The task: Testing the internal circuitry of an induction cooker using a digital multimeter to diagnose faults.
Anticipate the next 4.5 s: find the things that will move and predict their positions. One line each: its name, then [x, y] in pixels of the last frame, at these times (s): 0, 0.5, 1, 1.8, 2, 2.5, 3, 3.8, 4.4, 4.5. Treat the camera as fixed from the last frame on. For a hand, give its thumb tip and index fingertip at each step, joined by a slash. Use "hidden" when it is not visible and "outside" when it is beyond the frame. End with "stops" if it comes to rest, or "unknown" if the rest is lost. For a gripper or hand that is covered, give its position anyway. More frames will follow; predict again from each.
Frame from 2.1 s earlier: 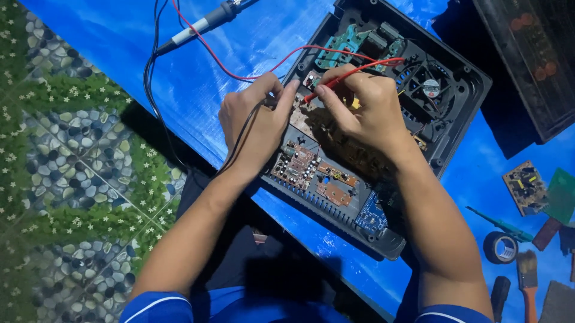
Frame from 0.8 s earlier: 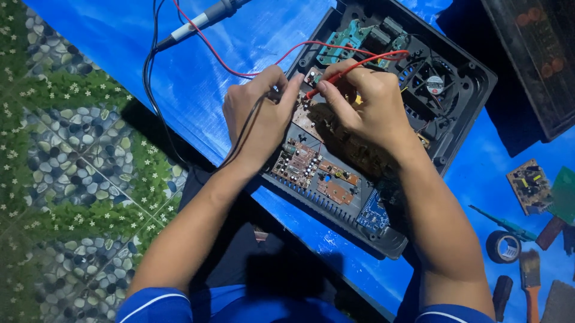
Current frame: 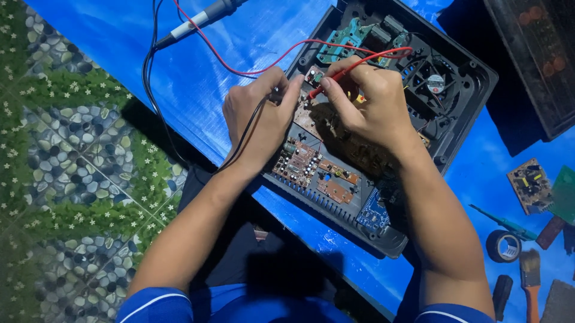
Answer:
left hand: [300, 80]/[289, 97] [301, 80]/[290, 97] [300, 80]/[291, 97] [302, 71]/[292, 88] [303, 70]/[292, 87] [304, 71]/[290, 89] [304, 72]/[292, 90] stops

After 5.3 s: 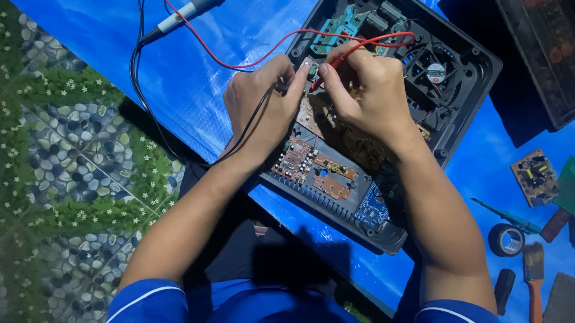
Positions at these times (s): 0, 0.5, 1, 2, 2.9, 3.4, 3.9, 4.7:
left hand: [305, 68]/[292, 85] [304, 68]/[292, 87] [299, 66]/[291, 85] [306, 75]/[291, 93] [308, 76]/[291, 94] stops

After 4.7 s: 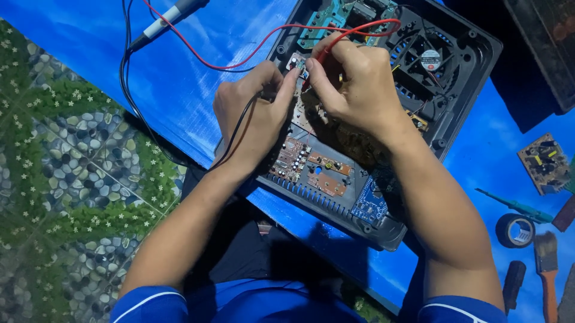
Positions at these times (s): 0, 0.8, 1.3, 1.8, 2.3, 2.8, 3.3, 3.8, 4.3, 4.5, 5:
black multimeter probe: [268, 93] [269, 99] [268, 98] [269, 98] [268, 98] [268, 100] [268, 99] [273, 95] [280, 89] [280, 90] [276, 93]

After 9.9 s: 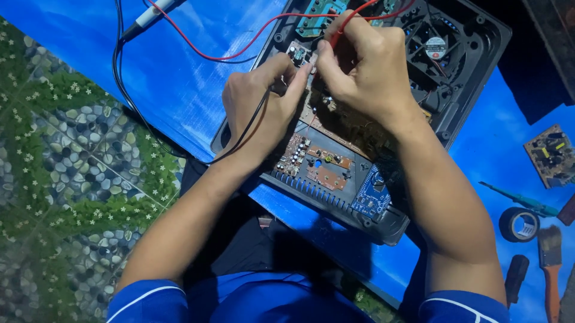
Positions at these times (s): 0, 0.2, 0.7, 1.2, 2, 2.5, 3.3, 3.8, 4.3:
red multimeter probe: [335, 39] [334, 39] [335, 40] [335, 40] [335, 41] [334, 34] [339, 10] [335, 28] [336, 31]
black multimeter probe: [278, 87] [279, 86] [278, 87] [278, 87] [280, 89] [281, 81] [267, 72] stops
left hand: [307, 70]/[293, 85] [307, 69]/[293, 84] [307, 69]/[293, 85] [307, 69]/[294, 86] [309, 71]/[298, 86] [310, 66]/[299, 82] [294, 46]/[282, 80] [296, 48]/[283, 77] [297, 51]/[286, 81]
right hand: [326, 42]/[327, 43] [325, 42]/[325, 41] [324, 42]/[326, 42] [325, 44]/[326, 41] [324, 45]/[326, 43] [325, 39]/[327, 39] [323, 18]/[331, 24] [321, 34]/[330, 40] [319, 39]/[330, 44]

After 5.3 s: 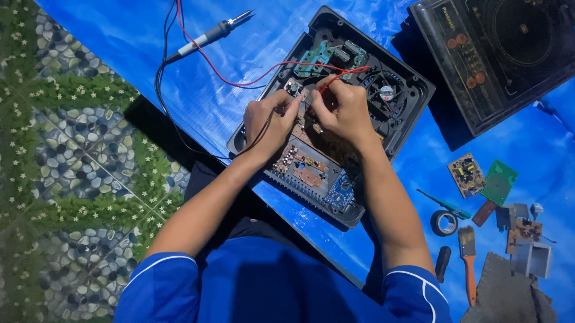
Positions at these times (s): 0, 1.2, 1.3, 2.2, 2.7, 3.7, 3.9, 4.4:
red multimeter probe: [323, 89] [317, 95] [317, 94] [316, 95] stops
right hand: [312, 92]/[318, 96] [308, 97]/[310, 99] [307, 98]/[310, 100] stops

